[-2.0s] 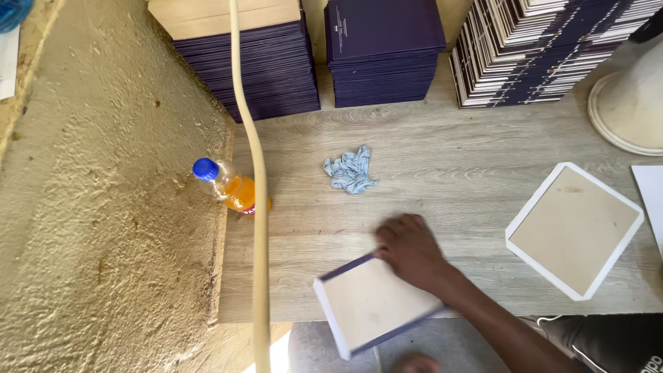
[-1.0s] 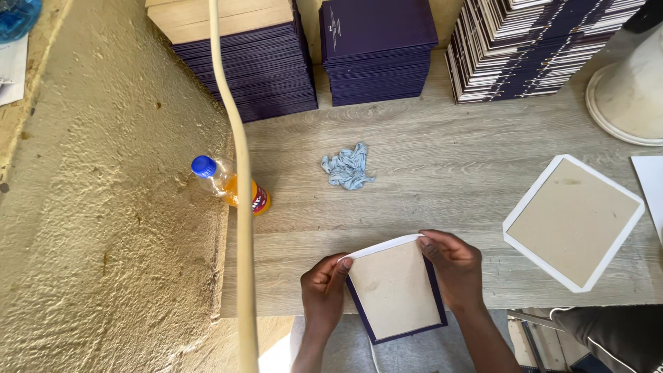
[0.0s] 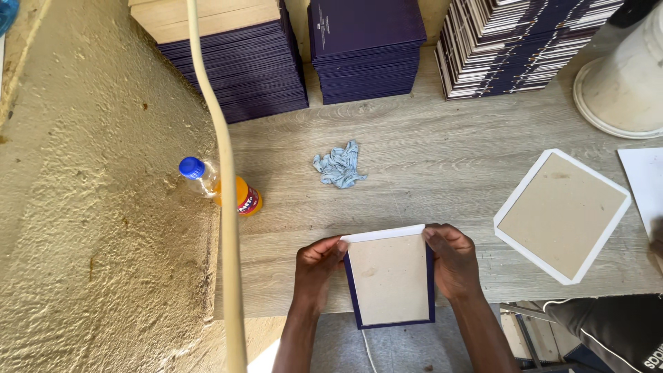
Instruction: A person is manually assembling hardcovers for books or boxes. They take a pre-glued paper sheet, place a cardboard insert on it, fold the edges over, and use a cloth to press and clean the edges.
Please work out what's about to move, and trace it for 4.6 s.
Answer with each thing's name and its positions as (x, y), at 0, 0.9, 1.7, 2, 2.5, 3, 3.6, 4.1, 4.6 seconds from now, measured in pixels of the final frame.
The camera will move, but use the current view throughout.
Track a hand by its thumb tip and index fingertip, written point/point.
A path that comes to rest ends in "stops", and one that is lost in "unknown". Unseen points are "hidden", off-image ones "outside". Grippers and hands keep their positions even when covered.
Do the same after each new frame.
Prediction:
cardboard cover wrapped in navy paper: (390, 279) (394, 283) (370, 267) (362, 274) (361, 269) (360, 272) (397, 306) (391, 26) (331, 31)
crumpled light blue cloth: (339, 166) (339, 166) (339, 166) (334, 163) (370, 198) (350, 196) (313, 158) stops
left hand: (346, 250)/(351, 242) (352, 252)/(361, 249) (352, 240)/(352, 218) (355, 246)/(354, 226) (355, 244)/(356, 226) (360, 254)/(363, 240) (368, 288)/(361, 268) (327, 271)/(328, 269) (358, 266)/(360, 263)
right hand: (429, 239)/(427, 239) (432, 243)/(427, 247) (374, 243)/(381, 234) (352, 207)/(334, 197) (377, 234)/(379, 231) (358, 233)/(359, 231) (443, 339)/(435, 338) (411, 69)/(421, 77) (425, 187)/(422, 190)

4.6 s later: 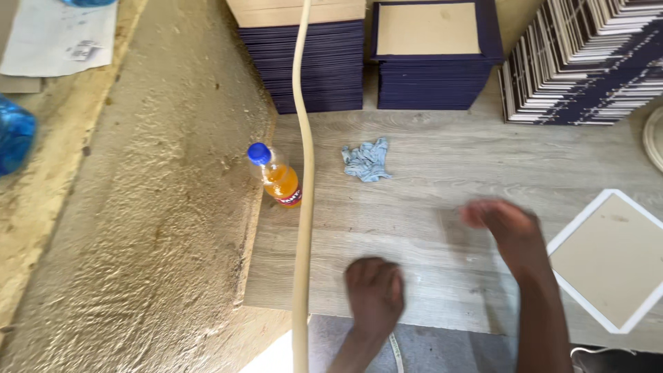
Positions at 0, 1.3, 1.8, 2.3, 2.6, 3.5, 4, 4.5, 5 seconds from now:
cardboard cover with white paper flaps: (611, 260) (506, 329) (476, 309) (466, 325) (455, 330) (442, 338) (441, 329) (444, 262) (441, 263)
left hand: (400, 279)/(401, 277) (380, 272)/(400, 279) unknown
right hand: (482, 211)/(476, 213) (559, 307)/(561, 293) (530, 284)/(528, 275) (518, 295)/(516, 291) (514, 303)/(510, 295) (508, 307)/(502, 300) (489, 301)/(491, 298) (481, 241)/(494, 237) (434, 235)/(430, 226)

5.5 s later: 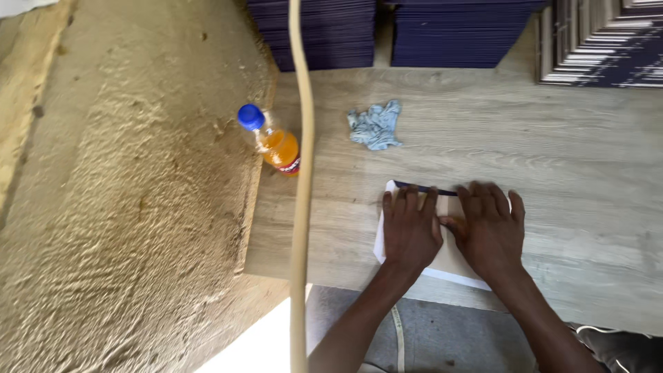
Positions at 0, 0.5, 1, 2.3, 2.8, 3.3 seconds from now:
cardboard cover with white paper flaps: (448, 235) (446, 235) (446, 233) (449, 234) (446, 235) (455, 218)
crumpled light blue cloth: (375, 125) (375, 125) (375, 125) (457, 167) (528, 162) (532, 158)
left hand: (436, 220)/(435, 194) (436, 218)/(442, 192) (436, 217)/(442, 197) (435, 214)/(435, 190) (434, 214)/(436, 194) (443, 294)/(422, 272)
right hand: (444, 222)/(460, 199) (442, 221)/(460, 204) (441, 194)/(444, 190) (462, 196)/(449, 190) (537, 209)/(507, 192) (522, 213)/(514, 215)

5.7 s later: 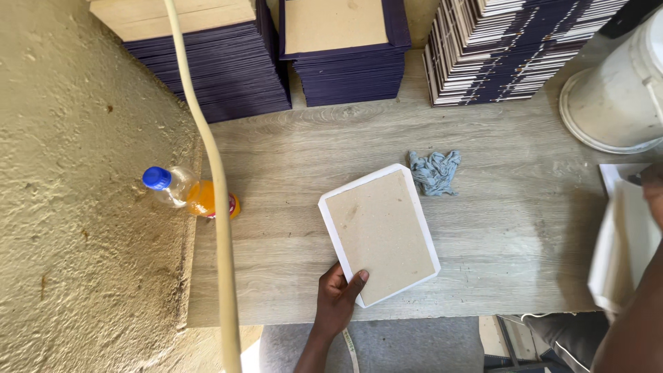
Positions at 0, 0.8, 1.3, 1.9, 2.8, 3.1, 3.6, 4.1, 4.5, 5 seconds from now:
cardboard cover with white paper flaps: (379, 235) (359, 248) (362, 255) (342, 239) (369, 277) (349, 257) (370, 283) (376, 306) (360, 287) (328, 244)
left hand: (365, 277)/(369, 263) (333, 292)/(338, 270) (335, 295)/(341, 273) (320, 285)/(323, 270) (335, 308)/(345, 288) (323, 297)/(328, 281) (337, 313)/(346, 293) (338, 327)/(349, 306) (326, 313)/(335, 295) (311, 290)/(313, 271)
right hand: (660, 159)/(654, 156) (445, 312)/(414, 269) (421, 325)/(412, 262) (432, 350)/(413, 290) (428, 318)/(408, 250) (424, 349)/(399, 285) (431, 313)/(406, 254) (431, 305)/(411, 234) (433, 337)/(397, 272) (456, 341)/(424, 288)

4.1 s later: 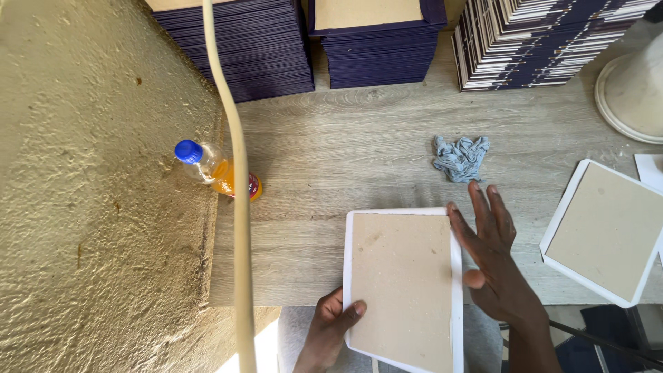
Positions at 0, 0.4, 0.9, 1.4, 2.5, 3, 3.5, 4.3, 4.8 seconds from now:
cardboard cover with white paper flaps: (404, 290) (387, 271) (354, 227) (354, 248) (374, 288) (377, 272) (385, 255) stops
crumpled light blue cloth: (460, 157) (460, 157) (460, 157) (462, 150) (453, 155) (453, 155) (453, 155) (438, 147) (419, 197)
left hand: (365, 309)/(374, 290) (352, 296)/(359, 279) (336, 272)/(337, 254) (416, 353)/(418, 361) (388, 342)/(381, 283) (349, 253)/(348, 229) (361, 235)/(367, 220) (380, 239)/(378, 218) (374, 237)/(377, 219)
right hand: (473, 287)/(449, 217) (474, 319)/(431, 255) (492, 326)/(454, 274) (449, 179)/(458, 156) (449, 254)/(432, 228) (420, 253)/(421, 214) (381, 240)/(386, 205) (419, 169)/(420, 161) (418, 219)/(421, 220)

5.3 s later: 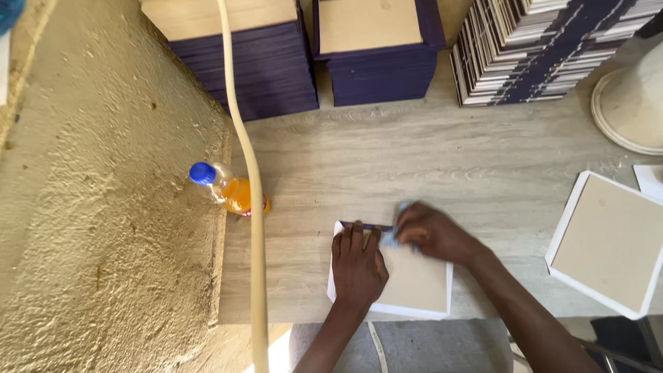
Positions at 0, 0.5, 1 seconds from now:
crumpled light blue cloth: (399, 225) (346, 213) (430, 217)
left hand: (376, 255)/(378, 238) (384, 256)/(379, 254) (424, 345)/(409, 368)
right hand: (401, 251)/(406, 253) (352, 235)/(357, 238) (438, 233)/(427, 225)

